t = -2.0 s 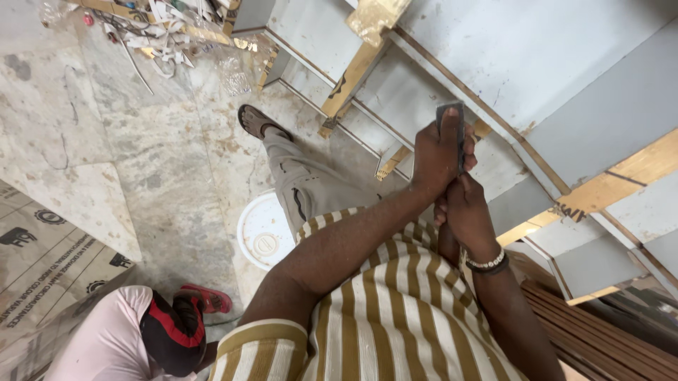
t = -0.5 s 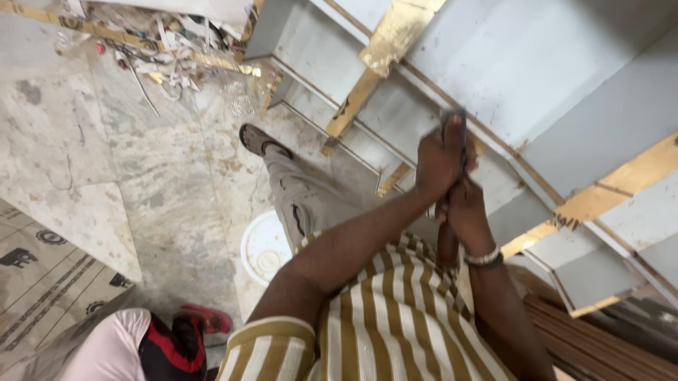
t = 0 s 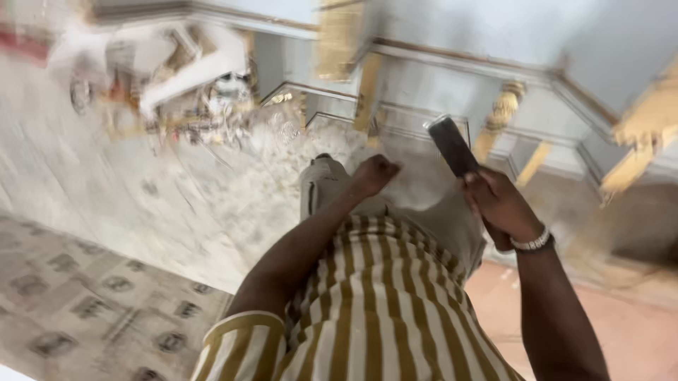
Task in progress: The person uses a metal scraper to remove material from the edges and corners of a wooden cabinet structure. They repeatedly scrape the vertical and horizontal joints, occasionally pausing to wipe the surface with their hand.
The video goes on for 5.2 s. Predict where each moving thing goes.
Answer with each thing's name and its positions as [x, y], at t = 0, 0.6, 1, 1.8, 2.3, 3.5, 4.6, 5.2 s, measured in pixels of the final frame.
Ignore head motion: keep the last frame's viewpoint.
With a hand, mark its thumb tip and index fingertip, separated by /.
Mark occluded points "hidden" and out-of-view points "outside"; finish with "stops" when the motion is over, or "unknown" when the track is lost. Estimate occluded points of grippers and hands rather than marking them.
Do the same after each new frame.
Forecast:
flat metal scraper with wooden handle: [474, 180] [471, 205] [501, 198] hidden hidden [600, 105] [574, 103] [571, 106]
left hand: [398, 166]/[386, 174] [379, 209]/[376, 201] [390, 214]/[386, 203] [522, 71]/outside [517, 108]/[521, 77] [594, 51]/[591, 84] [571, 44]/[569, 74] [567, 46]/[568, 76]
right hand: [466, 179]/[460, 189] [480, 196]/[474, 202] [511, 192]/[505, 195] [536, 184]/[530, 180] [531, 209]/[563, 182] [581, 132]/[619, 56] [561, 125]/[593, 57] [560, 130]/[591, 61]

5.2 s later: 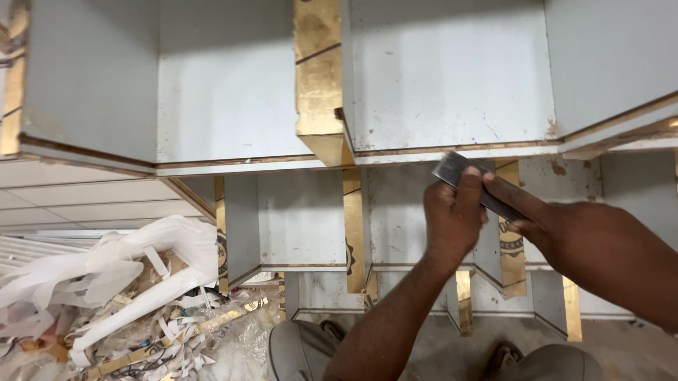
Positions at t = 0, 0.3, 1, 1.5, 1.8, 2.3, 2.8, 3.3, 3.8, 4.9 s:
flat metal scraper with wooden handle: [506, 210] [507, 209] [506, 213] [502, 216] [500, 209] [498, 211] [496, 215] [497, 206] [494, 203] [486, 210]
left hand: [471, 167]/[488, 189] [475, 169]/[493, 193] [467, 170]/[485, 195] [463, 168]/[479, 188] [470, 166]/[483, 193] [465, 164]/[481, 185] [461, 166]/[479, 188] [467, 167]/[484, 190] [465, 163]/[481, 186] [455, 165]/[472, 187]
right hand: [512, 231]/[500, 180] [524, 240]/[501, 184] [517, 237]/[500, 184] [514, 238]/[498, 186] [507, 229]/[495, 180] [505, 233]/[491, 179] [505, 240]/[488, 184] [507, 232]/[489, 175] [505, 226]/[490, 177] [503, 235]/[475, 178]

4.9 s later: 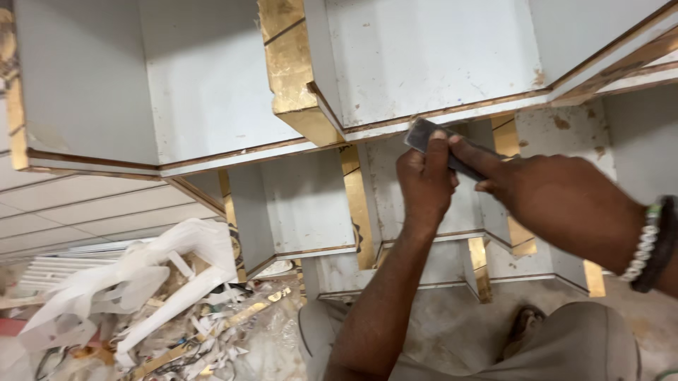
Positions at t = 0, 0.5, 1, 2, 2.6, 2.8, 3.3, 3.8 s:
flat metal scraper with wooden handle: [476, 173] [475, 172] [462, 173] [458, 176] stops
left hand: [440, 131]/[460, 152] [439, 129]/[455, 151] [430, 131]/[450, 153] [422, 131]/[441, 157] stops
right hand: [494, 196]/[462, 141] [484, 193]/[466, 141] [478, 196]/[451, 139] [465, 196]/[444, 144] [459, 195]/[439, 142] stops

